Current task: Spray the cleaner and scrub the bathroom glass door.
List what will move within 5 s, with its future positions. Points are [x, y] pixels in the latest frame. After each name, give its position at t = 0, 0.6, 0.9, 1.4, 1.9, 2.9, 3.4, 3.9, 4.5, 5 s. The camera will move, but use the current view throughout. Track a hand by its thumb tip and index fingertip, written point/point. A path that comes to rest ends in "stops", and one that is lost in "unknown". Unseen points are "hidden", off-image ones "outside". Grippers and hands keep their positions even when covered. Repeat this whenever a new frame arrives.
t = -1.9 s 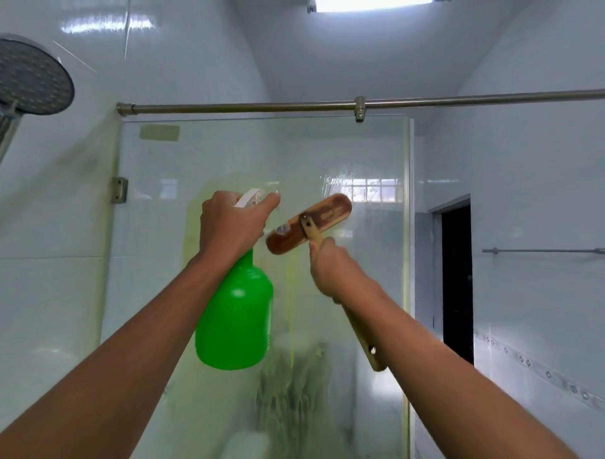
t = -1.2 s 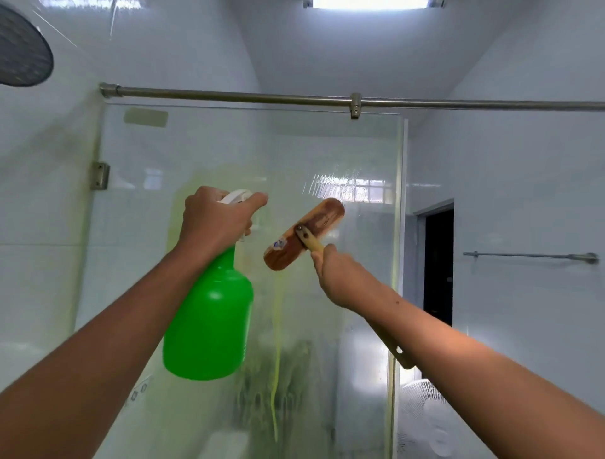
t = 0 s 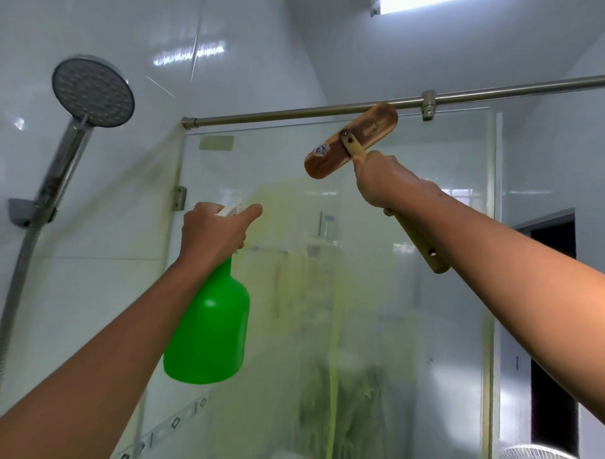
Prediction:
green spray bottle: [210, 314] [166, 315] [141, 315] [113, 325] [112, 328] [106, 335] [120, 342] [129, 349] [131, 360] [97, 365]
wooden scrub brush with yellow bristles: [355, 150] [328, 158] [297, 167] [276, 153] [262, 160] [280, 152] [293, 169] [305, 182] [301, 188] [265, 184]
left hand: [256, 205]/[243, 228] [222, 213]/[211, 231] [194, 205]/[184, 231] [175, 208]/[169, 234] [171, 211]/[167, 236] [175, 215]/[168, 239] [188, 224]/[181, 249] [192, 230]/[189, 255] [199, 239]/[195, 264] [174, 241]/[170, 267]
right hand: [356, 158]/[367, 173] [327, 167]/[342, 182] [294, 176]/[305, 176] [279, 165]/[291, 168] [271, 173]/[270, 155] [290, 170]/[296, 164] [294, 178]/[307, 191] [302, 187]/[323, 198] [300, 193]/[317, 199] [268, 191]/[283, 202]

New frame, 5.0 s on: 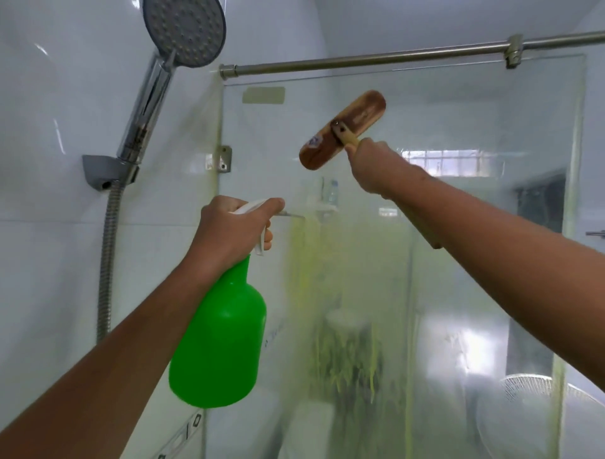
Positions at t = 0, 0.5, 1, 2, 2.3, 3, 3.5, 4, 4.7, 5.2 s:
green spray bottle: [222, 328] [212, 333] [241, 336] [406, 347] [409, 372] [409, 413] [390, 415] [399, 422] [325, 373] [301, 367]
wooden scrub brush with yellow bristles: [347, 137] [326, 153] [388, 129] [519, 141] [483, 208] [445, 253] [491, 219] [492, 253] [412, 157] [375, 256]
left hand: [281, 199]/[271, 227] [270, 198]/[260, 227] [300, 203]/[289, 230] [452, 230]/[437, 262] [437, 247]/[426, 282] [431, 278]/[425, 310] [420, 277]/[416, 308] [428, 285]/[423, 318] [356, 250]/[336, 290] [331, 251]/[324, 283]
right hand: [353, 145]/[363, 158] [330, 162]/[342, 170] [387, 138]/[398, 152] [523, 146]/[522, 174] [485, 222]/[490, 239] [451, 276]/[458, 283] [495, 232]/[493, 249] [492, 265]/[494, 286] [410, 162]/[412, 182] [375, 272]/[381, 287]

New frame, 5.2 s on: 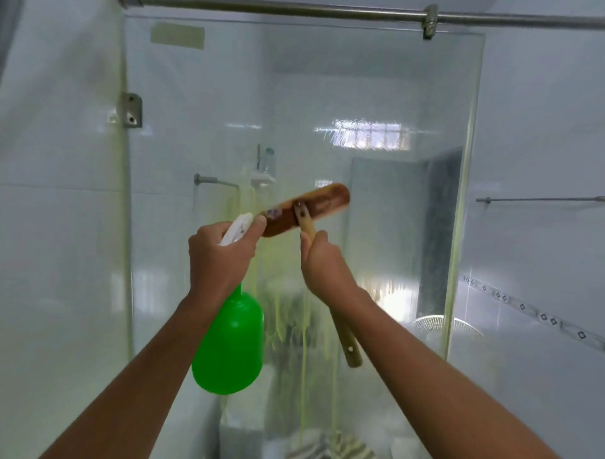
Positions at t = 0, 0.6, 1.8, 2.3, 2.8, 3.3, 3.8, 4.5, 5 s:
green spray bottle: [232, 329] [213, 339] [129, 359] [132, 370] [145, 369] [162, 376] [163, 427] [163, 424] [155, 442]
wooden scrub brush with yellow bristles: [305, 219] [287, 224] [234, 155] [222, 290] [228, 270] [253, 213] [275, 183] [239, 259] [234, 225]
left hand: [259, 213]/[254, 246] [241, 218]/[239, 247] [171, 223]/[166, 256] [169, 232]/[167, 263] [185, 234]/[181, 264] [199, 246]/[198, 276] [217, 299]/[208, 329] [194, 305]/[190, 332] [188, 312]/[186, 339]
right hand: [305, 234]/[311, 249] [288, 239]/[298, 253] [241, 172]/[252, 181] [222, 308]/[233, 315] [226, 286]/[236, 298] [252, 234]/[260, 247] [272, 195]/[272, 215] [238, 277]/[237, 295] [231, 236]/[228, 256]

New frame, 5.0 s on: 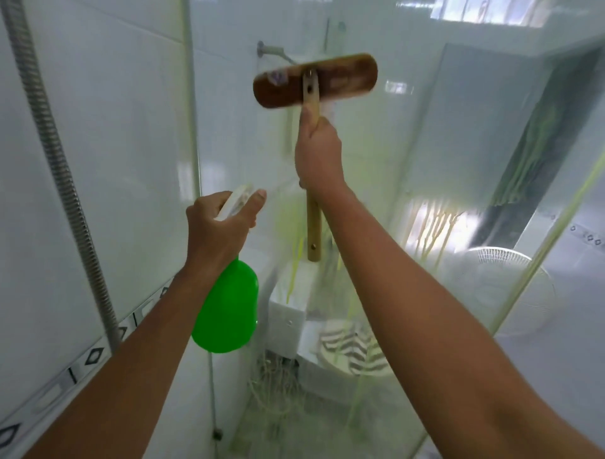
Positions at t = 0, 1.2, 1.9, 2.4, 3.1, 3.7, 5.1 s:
green spray bottle: [230, 296] [262, 322] [321, 327] [318, 333] [339, 336] [381, 338] [331, 402]
wooden scrub brush with yellow bristles: [312, 92] [363, 181] [426, 178] [407, 189] [440, 151] [518, 129] [442, 256]
left hand: [259, 187]/[255, 214] [304, 212]/[297, 238] [362, 224]/[339, 256] [360, 232]/[338, 258] [393, 233]/[366, 259] [442, 238]/[412, 269] [376, 306]/[361, 337]
right hand: [308, 106]/[300, 134] [358, 197]/[344, 220] [423, 194]/[407, 221] [402, 204]/[384, 224] [434, 162]/[418, 193] [516, 138]/[499, 178] [436, 269]/[425, 293]

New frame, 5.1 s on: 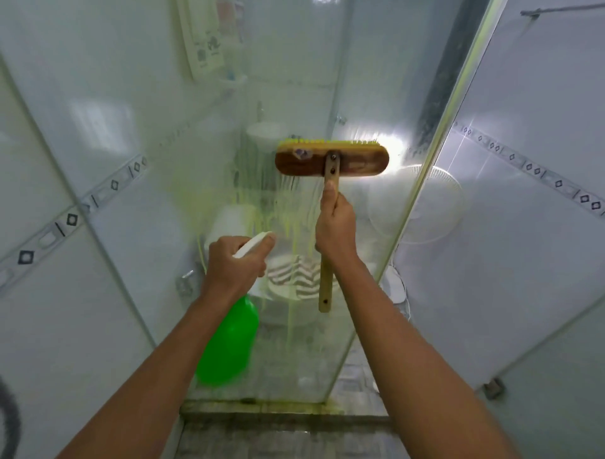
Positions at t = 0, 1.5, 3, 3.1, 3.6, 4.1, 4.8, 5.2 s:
green spray bottle: [233, 331] [213, 337] [135, 320] [129, 327] [107, 342] [144, 340] [148, 260] [149, 262]
wooden scrub brush with yellow bristles: [332, 168] [270, 266] [207, 255] [190, 231] [211, 265] [211, 130] outside [225, 130]
left hand: [272, 231]/[262, 264] [217, 247]/[221, 268] [146, 227]/[136, 252] [138, 230]/[130, 253] [117, 241]/[116, 262] [174, 237]/[166, 262] [163, 141]/[165, 179] [157, 147]/[157, 181]
right hand: [327, 184]/[319, 209] [269, 280]/[277, 287] [205, 272]/[207, 282] [186, 247]/[188, 260] [209, 281]/[218, 281] [210, 148]/[212, 178] outside/[231, 46] [221, 151]/[224, 173]

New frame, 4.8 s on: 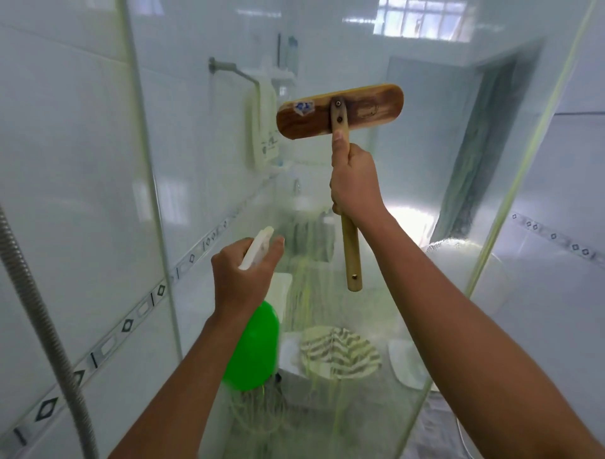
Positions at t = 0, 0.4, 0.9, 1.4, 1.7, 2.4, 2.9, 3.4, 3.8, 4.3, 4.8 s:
green spray bottle: [255, 336] [253, 337] [237, 369] [245, 376] [274, 381] [291, 370] [276, 396] [281, 386] [271, 391] [246, 457] [241, 454]
wooden scrub brush with yellow bristles: [339, 121] [311, 220] [306, 152] [316, 296] [387, 167] [337, 293] [345, 209] [343, 198] [329, 238] [308, 330] [281, 280]
left hand: [280, 235]/[269, 263] [271, 239]/[261, 264] [257, 260]/[250, 281] [271, 275]/[262, 293] [308, 280]/[288, 313] [309, 278]/[297, 307] [296, 300]/[287, 326] [297, 292]/[286, 326] [287, 297]/[275, 328] [265, 358]/[256, 384] [251, 358]/[244, 391]
right hand: [339, 130]/[334, 166] [309, 238]/[304, 254] [301, 167]/[296, 193] [315, 312]/[308, 322] [384, 179]/[372, 209] [338, 311]/[331, 315] [340, 226]/[333, 247] [340, 215]/[339, 240] [327, 260]/[322, 272] [307, 347]/[307, 351] [280, 302]/[281, 312]

